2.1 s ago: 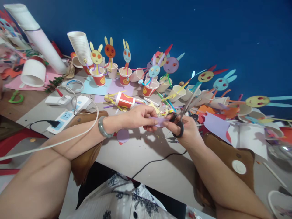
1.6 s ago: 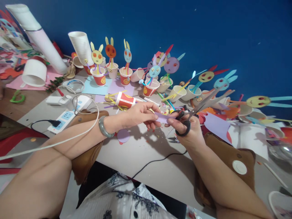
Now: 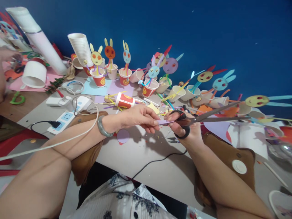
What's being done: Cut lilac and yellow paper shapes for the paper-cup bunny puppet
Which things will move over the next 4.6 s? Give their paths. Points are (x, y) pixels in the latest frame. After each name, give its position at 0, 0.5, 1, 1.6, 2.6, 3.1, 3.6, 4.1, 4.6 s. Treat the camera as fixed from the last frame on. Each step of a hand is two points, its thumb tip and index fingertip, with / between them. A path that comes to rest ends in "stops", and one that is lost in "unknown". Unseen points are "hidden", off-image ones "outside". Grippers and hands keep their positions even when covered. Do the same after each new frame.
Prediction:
black-handled scissors: (194, 120) (187, 112) (188, 114) (177, 118) (180, 117) (181, 120) (182, 120) (179, 120) (177, 121)
small lilac paper strip: (163, 122) (164, 112) (167, 115) (164, 118) (160, 112) (160, 115) (161, 116) stops
left hand: (163, 125)/(159, 122) (162, 115)/(157, 113) (163, 120)/(157, 114) (163, 122)/(164, 119) (165, 114)/(157, 116) (166, 122)/(160, 122) stops
right hand: (168, 121)/(170, 121) (167, 115)/(167, 114) (163, 118)/(166, 118) (162, 123)/(163, 119) (158, 121)/(160, 124) (156, 126)/(160, 128) (157, 126)/(161, 128) (156, 127)/(159, 126) (155, 130)/(159, 128)

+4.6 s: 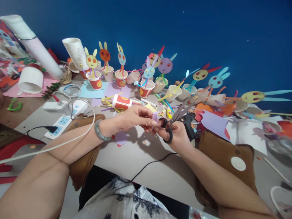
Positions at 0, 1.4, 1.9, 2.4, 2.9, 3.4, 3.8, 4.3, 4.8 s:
black-handled scissors: (172, 120) (164, 121) (163, 122) (168, 119) (167, 123) (167, 121) stops
small lilac paper strip: (156, 117) (153, 122) (152, 123) (155, 120) (152, 117) (154, 123) (153, 121) (154, 115) (153, 121)
left hand: (160, 124)/(155, 124) (151, 120)/(148, 120) (147, 120)/(145, 119) (154, 120)/(151, 107) (159, 125)/(153, 123) (157, 119)/(149, 118) (159, 111)/(150, 117) (159, 122)/(151, 123) (159, 115)/(151, 116)
right hand: (151, 130)/(155, 128) (158, 126)/(159, 130) (156, 127)/(158, 131) (154, 125)/(158, 126) (152, 128)/(156, 129) stops

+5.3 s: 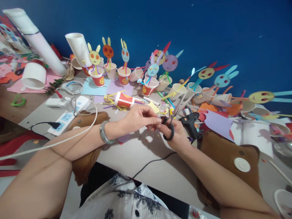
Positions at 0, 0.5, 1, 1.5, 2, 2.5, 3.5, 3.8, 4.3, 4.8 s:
black-handled scissors: (172, 119) (172, 118) (176, 116) (176, 116) (175, 118) (176, 117) (171, 120) (173, 117) (180, 114) (179, 115)
small lilac paper strip: (160, 121) (158, 114) (157, 117) (157, 115) (157, 119) (157, 116) (159, 121) (159, 119) (158, 114) (159, 117)
left hand: (166, 121)/(157, 123) (160, 106)/(152, 108) (161, 110)/(153, 111) (153, 95)/(148, 100) (160, 114)/(154, 116) (160, 106)/(153, 112) (165, 120)/(156, 123) (159, 113)/(153, 117) (158, 106)/(153, 110) (162, 113)/(156, 112)
right hand: (153, 124)/(153, 129) (153, 124)/(156, 130) (157, 120)/(155, 123) (157, 120)/(159, 125) (156, 121)/(158, 124) (157, 120)/(160, 124) (154, 123)/(154, 128) (155, 122)/(156, 128) (162, 117)/(157, 121) (160, 118)/(160, 124)

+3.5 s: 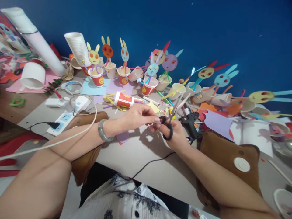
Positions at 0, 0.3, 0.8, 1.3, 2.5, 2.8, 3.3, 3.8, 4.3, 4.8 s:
black-handled scissors: (171, 119) (173, 117) (180, 114) (179, 115) (157, 120) stops
small lilac paper strip: (158, 120) (158, 119) (158, 114) (159, 117) (154, 102) stops
left hand: (164, 119)/(156, 123) (159, 113)/(153, 116) (158, 106)/(153, 109) (162, 112)/(156, 112) (154, 109)/(153, 102) (153, 110)/(152, 100) (153, 111)/(150, 101) stops
right hand: (154, 122)/(153, 128) (155, 122)/(156, 128) (162, 116)/(157, 121) (160, 118)/(159, 124) (148, 127)/(147, 126) (147, 128)/(146, 131) (146, 128)/(146, 132) (147, 128)/(147, 134) stops

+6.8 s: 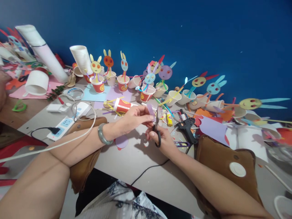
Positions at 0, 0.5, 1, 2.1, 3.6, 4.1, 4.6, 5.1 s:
black-handled scissors: (157, 125) (153, 125) (156, 127) (157, 128) (170, 123) (171, 123) (170, 123) (168, 121)
small lilac paper strip: (151, 111) (148, 106) (154, 117) (154, 120) (154, 118) (153, 118) (153, 124) (153, 120)
left hand: (156, 117)/(153, 118) (151, 113)/(148, 117) (154, 125)/(151, 128) (155, 128)/(152, 129) (156, 125)/(150, 129) (156, 124)/(153, 127) (155, 117)/(152, 122) (152, 125)/(162, 119)
right hand: (149, 130)/(149, 135) (146, 135)/(148, 139) (149, 135)/(150, 140) (149, 134)/(150, 140) (153, 127)/(154, 132) (154, 127)/(154, 129) (153, 126)/(155, 130) (155, 126)/(157, 137)

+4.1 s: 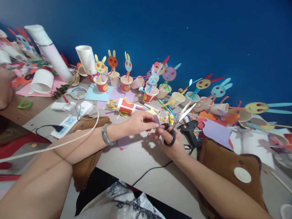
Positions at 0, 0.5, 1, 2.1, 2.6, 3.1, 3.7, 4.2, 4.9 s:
black-handled scissors: (175, 125) (173, 125) (171, 123) (174, 124) (176, 126) (160, 133) stops
small lilac paper strip: (156, 120) (156, 125) (156, 121) (157, 123) (154, 110) (150, 103) (150, 103) stops
left hand: (160, 125)/(157, 129) (159, 119)/(155, 124) (156, 126)/(165, 121) (160, 117)/(155, 123) (159, 113)/(152, 117) (152, 102)/(148, 107) (153, 103)/(149, 107) stops
right hand: (157, 128)/(157, 131) (156, 128)/(158, 131) (158, 127)/(160, 139) (158, 127)/(158, 132) (164, 131)/(157, 135) (160, 148)/(146, 146) (157, 148)/(145, 146) (157, 147)/(145, 146) (159, 144)/(145, 147)

